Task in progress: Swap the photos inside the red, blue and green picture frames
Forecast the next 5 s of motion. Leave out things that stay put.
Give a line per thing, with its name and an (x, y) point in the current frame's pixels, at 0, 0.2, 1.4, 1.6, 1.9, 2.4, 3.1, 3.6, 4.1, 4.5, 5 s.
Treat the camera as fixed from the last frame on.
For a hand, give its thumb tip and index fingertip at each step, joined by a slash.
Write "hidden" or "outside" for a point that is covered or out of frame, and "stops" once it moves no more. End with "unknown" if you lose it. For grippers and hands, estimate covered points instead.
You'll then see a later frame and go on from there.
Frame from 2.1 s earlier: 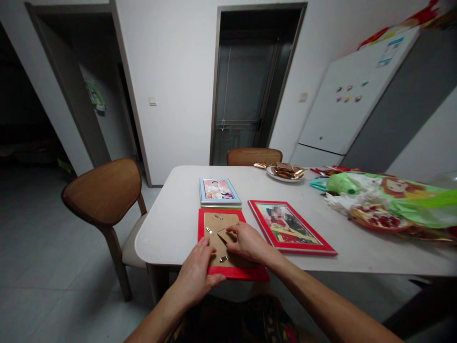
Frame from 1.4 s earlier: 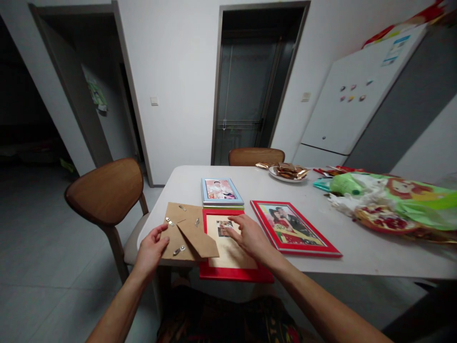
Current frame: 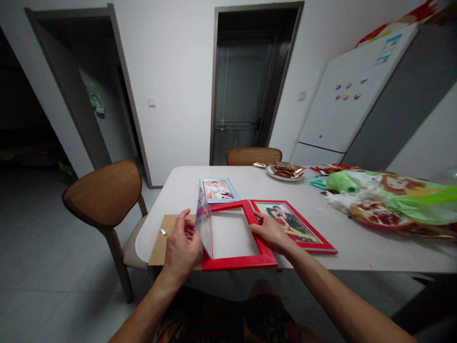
brown backing board with stand: (166, 238) (166, 238) (166, 238) (166, 238) (166, 238) (166, 238) (166, 238) (175, 240) (188, 230) (231, 236) (233, 235)
purple wedding photo with cream back: (204, 221) (200, 233) (203, 211) (218, 222) (236, 232) (236, 232) (233, 235) (232, 235) (234, 231) hidden hidden
left hand: (198, 231)/(193, 211) (180, 246)/(177, 231) (200, 224)/(200, 210) (206, 222)/(203, 213) (217, 247)/(213, 229) (221, 261)/(221, 241) (227, 264)/(225, 248) (179, 270)/(180, 243) (188, 257)/(186, 237) (231, 261)/(230, 245) (236, 274)/(227, 254)
right hand: (250, 225)/(252, 211) (253, 230)/(251, 222) (218, 214)/(216, 209) (232, 223)/(227, 213) (248, 226)/(238, 216) (245, 223)/(236, 218) (243, 223)/(245, 224) (208, 236)/(208, 227) (207, 253)/(201, 229) (256, 255)/(248, 238) (251, 260)/(243, 244)

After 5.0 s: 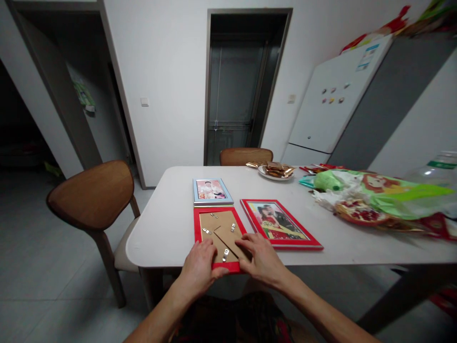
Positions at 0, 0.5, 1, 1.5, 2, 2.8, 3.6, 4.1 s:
red picture frame: (221, 237) (220, 237) (221, 237) (220, 236) (221, 237) (219, 239) (219, 240) (222, 225)
brown backing board with stand: (221, 235) (220, 236) (221, 236) (219, 236) (219, 236) (216, 237) (216, 240) (223, 223)
left hand: (227, 274)/(219, 255) (222, 282)/(217, 262) (222, 277)/(218, 256) (221, 277)/(217, 257) (220, 277)/(218, 256) (220, 279)/(218, 251) (219, 283)/(215, 259) (223, 258)/(224, 240)
right hand: (242, 259)/(235, 244) (238, 257)/(232, 242) (234, 231)/(232, 232) (234, 247)/(225, 243) (228, 258)/(217, 254) (207, 234)/(200, 233) (214, 212)/(215, 215) (245, 224)/(240, 223)

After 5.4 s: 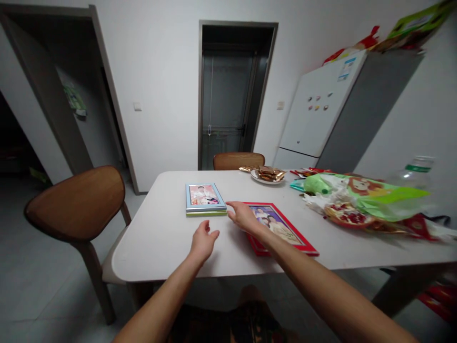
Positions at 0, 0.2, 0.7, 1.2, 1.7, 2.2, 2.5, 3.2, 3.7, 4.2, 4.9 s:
light blue picture frame: (205, 197) (203, 196) (199, 214) (205, 245) (205, 248) (203, 249) (203, 249) (201, 250) (199, 251) (199, 252) (202, 240)
brown backing board with stand: hidden hidden hidden (199, 249) (203, 249) (202, 248) (202, 249) (200, 250) (199, 250) (198, 250) (185, 248)
pink wedding photo with cream back: (204, 195) (202, 195) (200, 212) hidden hidden hidden hidden hidden hidden hidden hidden
left hand: (218, 231)/(211, 220) (208, 229)/(201, 222) (193, 223)/(192, 217) (222, 277)/(230, 256) (204, 288)/(206, 274) (204, 288)/(205, 273) (203, 288)/(204, 271) (203, 288)/(204, 267) (203, 288)/(204, 271) (202, 290)/(202, 273) (184, 248)/(180, 237)
right hand: (229, 211)/(225, 203) (209, 214)/(206, 203) (199, 236)/(197, 227) (227, 239)/(220, 228) (232, 249)/(227, 243) (223, 235)/(220, 234) (209, 237)/(207, 234) (197, 228)/(197, 228) (203, 229)/(199, 220) (207, 265)/(205, 265) (201, 248)/(196, 235)

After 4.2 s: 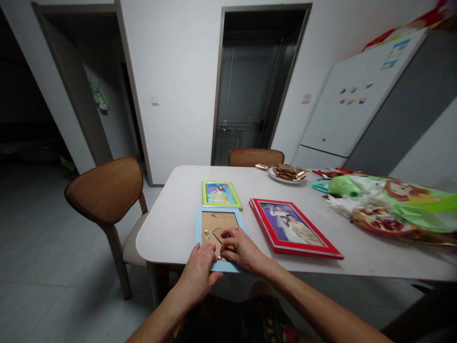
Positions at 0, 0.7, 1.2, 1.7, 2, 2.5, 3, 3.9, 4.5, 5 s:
light blue picture frame: (224, 238) (234, 224) (234, 224) (234, 224) (224, 236) (228, 234) (228, 237) (225, 241) stops
brown backing board with stand: (222, 236) (213, 232) (191, 236) (166, 235) (167, 235) (161, 236) stops
pink wedding photo with cream back: hidden hidden (221, 230) (221, 230) (221, 230) (226, 231) (199, 224) (191, 237) (196, 216) (233, 238)
left hand: (218, 276)/(219, 261) (204, 236)/(199, 225) (180, 238)/(177, 229) (155, 234)/(154, 226) (156, 233)/(153, 227) (224, 259)/(221, 239) (192, 231)/(190, 215) (186, 258)/(187, 239) (192, 227)/(194, 217) (216, 259)/(213, 236)
right hand: (224, 254)/(221, 254) (219, 238)/(214, 225) (224, 237)/(218, 234) (236, 239)/(238, 245) (235, 237)/(237, 235) (244, 226)/(245, 212) (246, 228)/(247, 214) (216, 235)/(214, 222) (216, 221)/(214, 216) (242, 229)/(234, 220)

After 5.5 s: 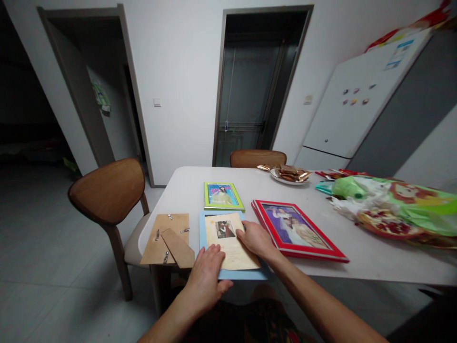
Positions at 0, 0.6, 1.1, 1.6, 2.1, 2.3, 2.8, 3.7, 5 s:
brown backing board with stand: (168, 239) (168, 239) (166, 236) (214, 238) (226, 239) stops
left hand: (229, 283)/(228, 256) (218, 280)/(219, 248) (160, 261)/(158, 244) (214, 262)/(212, 243) (220, 264)/(219, 252) (223, 269)/(219, 252) (224, 282)/(219, 264) (223, 283)/(220, 266) (218, 280)/(213, 266)
right hand: (240, 229)/(240, 228) (224, 234)/(223, 228) (175, 262)/(176, 243) (243, 252)/(233, 238) (247, 261)/(237, 245) (245, 255)/(237, 244) (241, 233)/(237, 234) (214, 244)/(208, 244) (230, 261)/(222, 263)

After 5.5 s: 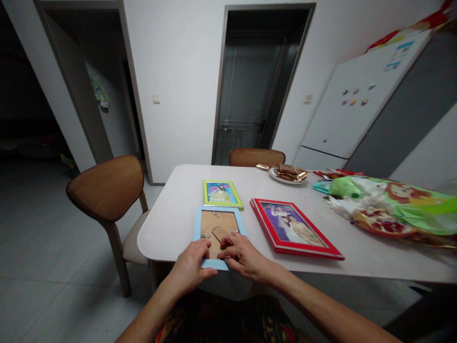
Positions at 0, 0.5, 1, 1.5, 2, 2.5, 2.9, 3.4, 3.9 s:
left hand: (215, 276)/(211, 263) (214, 276)/(211, 262) (215, 279)/(211, 262) (216, 281)/(214, 253) (218, 277)/(216, 250) (219, 277)/(216, 253) (219, 278)/(215, 258) (222, 278)/(216, 264) (220, 278)/(216, 260)
right hand: (225, 259)/(218, 261) (225, 259)/(217, 257) (215, 214)/(215, 216) (217, 215)/(219, 216) stops

